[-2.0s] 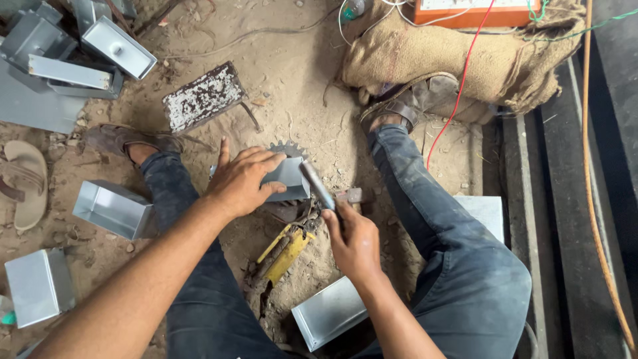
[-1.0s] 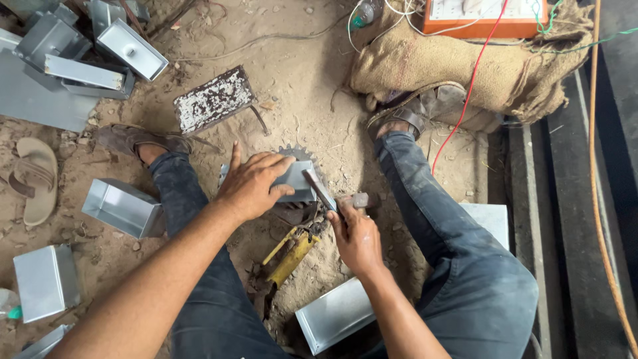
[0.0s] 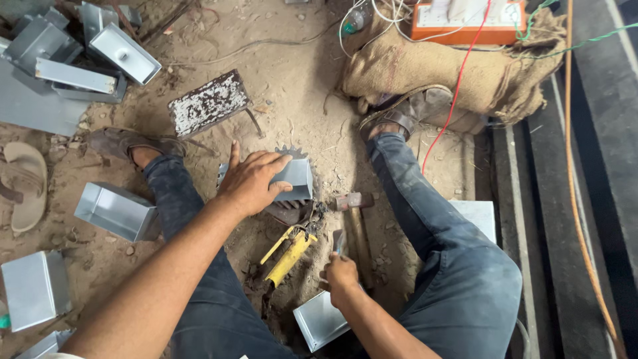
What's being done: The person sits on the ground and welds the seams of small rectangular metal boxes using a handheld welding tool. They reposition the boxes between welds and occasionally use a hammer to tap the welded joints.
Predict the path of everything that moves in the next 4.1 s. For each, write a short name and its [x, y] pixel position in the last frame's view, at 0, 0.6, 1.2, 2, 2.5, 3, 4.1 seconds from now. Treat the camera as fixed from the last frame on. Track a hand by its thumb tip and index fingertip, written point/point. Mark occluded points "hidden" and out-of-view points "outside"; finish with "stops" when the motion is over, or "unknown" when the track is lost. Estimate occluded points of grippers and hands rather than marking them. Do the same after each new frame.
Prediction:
steel chisel: [338, 247] [316, 260] stops
yellow-tipped welding electrode holder wrapped with a glove: hidden hidden [422, 339] [411, 318] [450, 326] outside [323, 205]
left hand: [289, 187]/[287, 156] [298, 180]/[295, 150] [303, 176]/[303, 146] [300, 178]/[298, 149] [299, 177]/[297, 149] [293, 177]/[288, 147] [279, 183]/[276, 151]
right hand: [332, 252]/[329, 256] [532, 319]/[530, 302] [433, 352]/[442, 346] [405, 346]/[428, 327] [442, 339]/[442, 329] outside/[570, 313] [308, 222]/[327, 202]

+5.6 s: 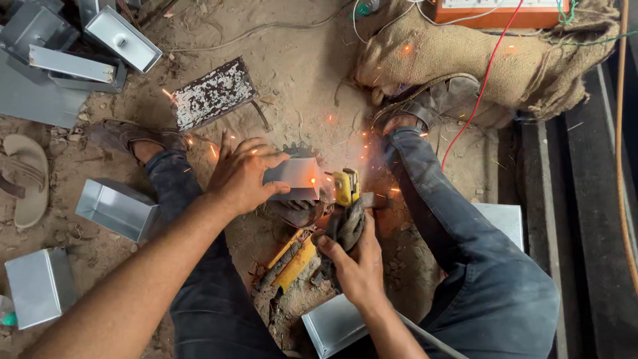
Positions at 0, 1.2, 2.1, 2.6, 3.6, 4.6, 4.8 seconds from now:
left hand: [285, 191]/[282, 157] [282, 190]/[281, 156] [285, 189]/[291, 155] [287, 191]/[286, 141] [285, 189]/[284, 142] [286, 197]/[276, 130] [285, 198]/[275, 130]
right hand: [322, 240]/[340, 215] [318, 248]/[335, 217] [325, 239]/[340, 213] [325, 238]/[338, 212] [333, 234]/[345, 214] [329, 227]/[340, 206] [328, 228]/[338, 206]

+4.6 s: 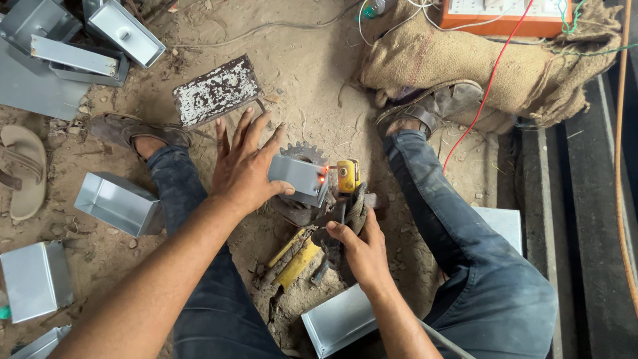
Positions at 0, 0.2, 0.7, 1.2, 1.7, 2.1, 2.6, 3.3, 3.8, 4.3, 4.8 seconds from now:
small rectangular sheet-metal box: [289, 177] [290, 178] [286, 176] [285, 175] [286, 173] [287, 173] [287, 171] [279, 175] [279, 191] [287, 170] [291, 173]
yellow-tipped welding electrode holder wrapped with a glove: [346, 209] [345, 210] [354, 205] [345, 207] [345, 208] [366, 199] [363, 208] [364, 209] [365, 214] [357, 209] [352, 209]
left hand: [291, 195]/[282, 126] [289, 195]/[281, 126] [291, 190]/[283, 121] [288, 194]/[278, 125] [287, 191]/[279, 124] [289, 191]/[279, 125] [272, 162]/[275, 161] [293, 203]/[294, 187] [278, 195]/[285, 177] [288, 194]/[284, 154] [282, 189]/[292, 153]
right hand: [333, 226]/[345, 205] [333, 227]/[343, 205] [341, 225]/[350, 205] [335, 223]/[338, 208] [333, 223]/[339, 201] [351, 217]/[360, 199] [346, 222]/[360, 203] [343, 223]/[362, 205] [346, 230]/[362, 209] [341, 225]/[356, 206] [338, 225]/[356, 204]

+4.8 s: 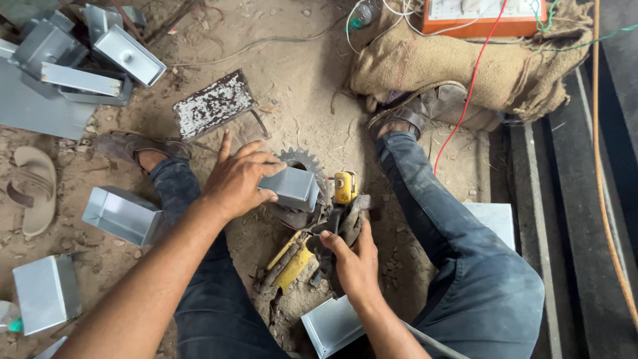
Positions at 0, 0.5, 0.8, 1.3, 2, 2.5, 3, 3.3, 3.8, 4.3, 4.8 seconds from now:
small rectangular sheet-metal box: [282, 186] [286, 184] [288, 183] [293, 178] [305, 167] [313, 183] [301, 156] [273, 154] stops
yellow-tipped welding electrode holder wrapped with a glove: [341, 219] [340, 213] [336, 210] [428, 235] outside outside hidden hidden hidden hidden hidden
wooden-handled hammer: [369, 205] [369, 205] [369, 205] [369, 205] [369, 205] [369, 205] [369, 205] [369, 205] [374, 220] [364, 197] [319, 165]
left hand: [274, 202]/[283, 166] [275, 202]/[283, 168] [276, 201]/[285, 168] [280, 192]/[290, 160] [290, 174]/[298, 147] [301, 194]/[320, 154] [301, 182]/[282, 168] [292, 188]/[278, 187] stops
right hand: [328, 235]/[345, 214] [325, 229]/[340, 209] [320, 225]/[336, 206] [408, 266]/[416, 236] outside outside outside [366, 249]/[370, 247] [376, 235]/[389, 237] [368, 213]/[367, 229] [341, 192]/[345, 203]

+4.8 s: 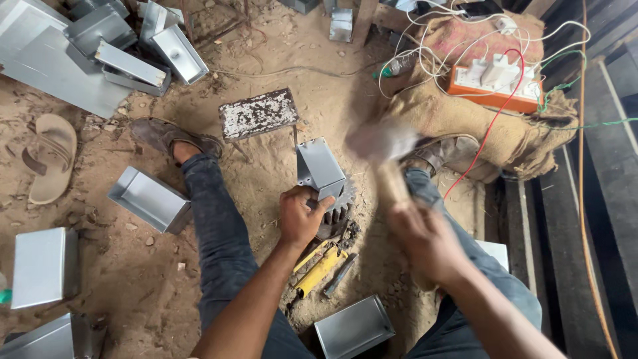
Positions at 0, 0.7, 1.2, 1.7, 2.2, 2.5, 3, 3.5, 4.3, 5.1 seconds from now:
small rectangular sheet-metal box: [320, 170] [323, 169] [318, 197] [301, 193] [303, 191] [308, 193] [308, 173] [318, 176] [323, 176] [326, 173]
wooden-handled hammer: [393, 182] [374, 194] [393, 242] [382, 213] [369, 180] [374, 186] [400, 210] [375, 194] [386, 196] [378, 191]
left hand: [334, 197]/[322, 200] [335, 197]/[324, 198] [325, 187]/[320, 182] [315, 185]/[312, 175] [316, 183]/[312, 170] [320, 185]/[315, 174] [313, 190]/[311, 195] [318, 203]/[322, 148] [322, 196]/[321, 152] [326, 193]/[327, 151]
right hand: [402, 205]/[395, 216] [383, 206]/[375, 234] [396, 255]/[387, 274] [388, 228]/[375, 241] [375, 195]/[371, 219] [380, 197]/[374, 220] [404, 219]/[394, 239] [385, 209]/[391, 232] [391, 206]/[401, 225] [387, 203]/[400, 221]

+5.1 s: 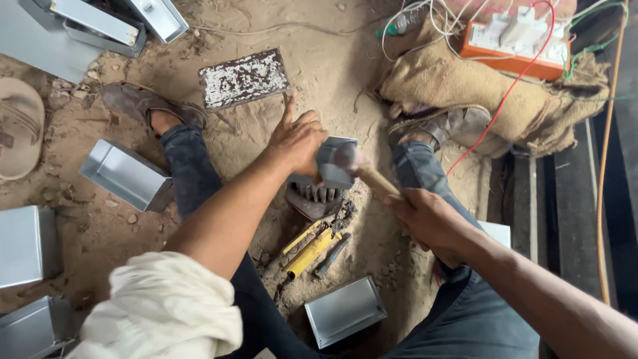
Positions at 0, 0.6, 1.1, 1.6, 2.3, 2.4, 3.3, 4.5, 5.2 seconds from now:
small rectangular sheet-metal box: [321, 163] [321, 157] [304, 179] [311, 160] [309, 159] [307, 158] [312, 161] [311, 157] [334, 148]
wooden-handled hammer: [379, 184] [394, 220] [390, 230] [400, 216] [377, 155] [379, 152] [394, 198] [395, 196] [405, 199]
left hand: [320, 185]/[322, 137] [318, 190]/[323, 131] [315, 191]/[323, 164] [321, 155]/[322, 141] [322, 149]/[316, 136] [321, 150]/[315, 133] [324, 149]/[318, 138] [322, 146]/[317, 136] [340, 165]/[330, 165]
right hand: [389, 199]/[402, 219] [397, 237]/[389, 250] [392, 242]/[385, 262] [405, 229]/[395, 250] [387, 156]/[374, 187] [390, 153]/[377, 183] [399, 210]/[387, 227] [397, 213]/[386, 227] [407, 215]/[395, 232]

